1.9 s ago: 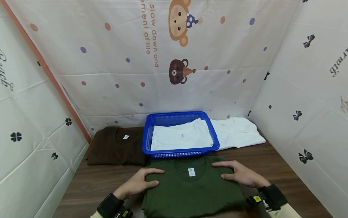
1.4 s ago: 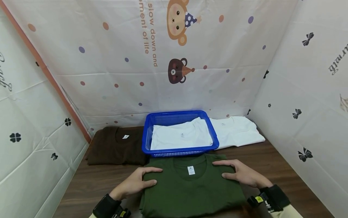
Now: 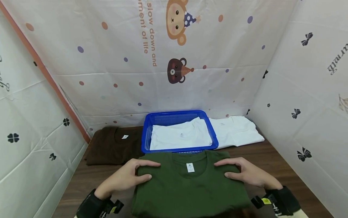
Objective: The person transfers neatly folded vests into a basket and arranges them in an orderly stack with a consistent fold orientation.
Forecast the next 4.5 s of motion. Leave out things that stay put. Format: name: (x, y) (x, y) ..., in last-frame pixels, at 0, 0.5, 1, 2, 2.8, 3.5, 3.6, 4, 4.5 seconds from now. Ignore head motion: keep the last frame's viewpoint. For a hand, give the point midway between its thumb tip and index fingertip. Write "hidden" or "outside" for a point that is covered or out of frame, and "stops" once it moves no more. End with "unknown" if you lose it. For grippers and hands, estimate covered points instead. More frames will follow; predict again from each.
folded dark green vest: (191, 185) (187, 171) (181, 152) (174, 135) (173, 128) (172, 125) (172, 125) (174, 126) (177, 127)
left hand: (156, 173) (151, 162) (145, 148) (142, 132) (142, 125) (142, 123) (143, 123) (146, 123) (149, 123)
right hand: (223, 172) (223, 164) (214, 140) (206, 121) (205, 118) (202, 116) (203, 116) (204, 117) (206, 117)

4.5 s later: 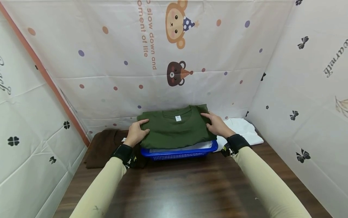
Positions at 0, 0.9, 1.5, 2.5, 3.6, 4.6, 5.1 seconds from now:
folded dark green vest: (176, 129) (177, 134) (177, 135) stops
left hand: (149, 125) (151, 129) (151, 131) (151, 133) (146, 128) (133, 139) (129, 147)
right hand: (206, 119) (204, 125) (203, 127) (204, 128) (212, 122) (221, 127) (221, 133)

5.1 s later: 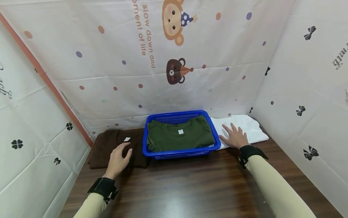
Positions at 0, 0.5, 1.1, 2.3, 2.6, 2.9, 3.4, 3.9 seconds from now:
folded white vest: (239, 130) (239, 130) hidden (242, 134) (245, 138) (248, 142) (252, 151) (257, 162)

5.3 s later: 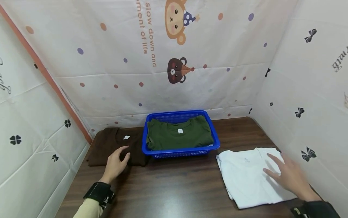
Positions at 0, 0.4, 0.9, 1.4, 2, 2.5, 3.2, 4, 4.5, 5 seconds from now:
folded white vest: (258, 176) (258, 176) (254, 178) (248, 181) (236, 183) (218, 186) (196, 187) (183, 188) stops
left hand: (128, 151) (126, 153) (125, 155) (127, 157) (135, 162) (139, 168) (144, 177) (145, 179) (149, 184) (153, 178)
right hand: (270, 165) (272, 164) (269, 167) (263, 169) (258, 167) (249, 170) (228, 173) (215, 175) stops

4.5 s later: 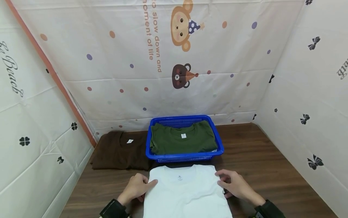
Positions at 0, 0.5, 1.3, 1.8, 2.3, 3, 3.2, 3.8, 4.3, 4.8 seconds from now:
folded white vest: (186, 193) (186, 193) (182, 192) (180, 191) (179, 190) (178, 190) (177, 189) (176, 189) (175, 184) (175, 168)
left hand: (152, 188) (156, 182) (151, 181) (150, 181) (153, 177) (152, 183) (150, 181) (147, 177) (145, 172) (141, 164)
right hand: (218, 181) (218, 181) (209, 178) (201, 179) (198, 179) (201, 181) (202, 182) (203, 178) (206, 174) (203, 154)

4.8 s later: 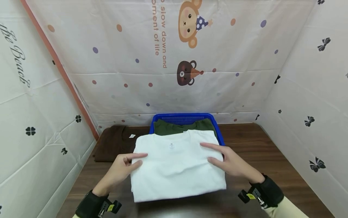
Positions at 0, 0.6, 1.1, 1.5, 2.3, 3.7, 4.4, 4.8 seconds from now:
folded white vest: (177, 165) (175, 148) (173, 139) (175, 132) (179, 126) (185, 128) (185, 132) (186, 133)
left hand: (144, 159) (144, 151) (143, 142) (144, 132) (150, 123) (158, 123) (159, 130) (160, 132)
right hand: (206, 152) (197, 131) (194, 123) (197, 118) (203, 118) (209, 119) (206, 121) (207, 122)

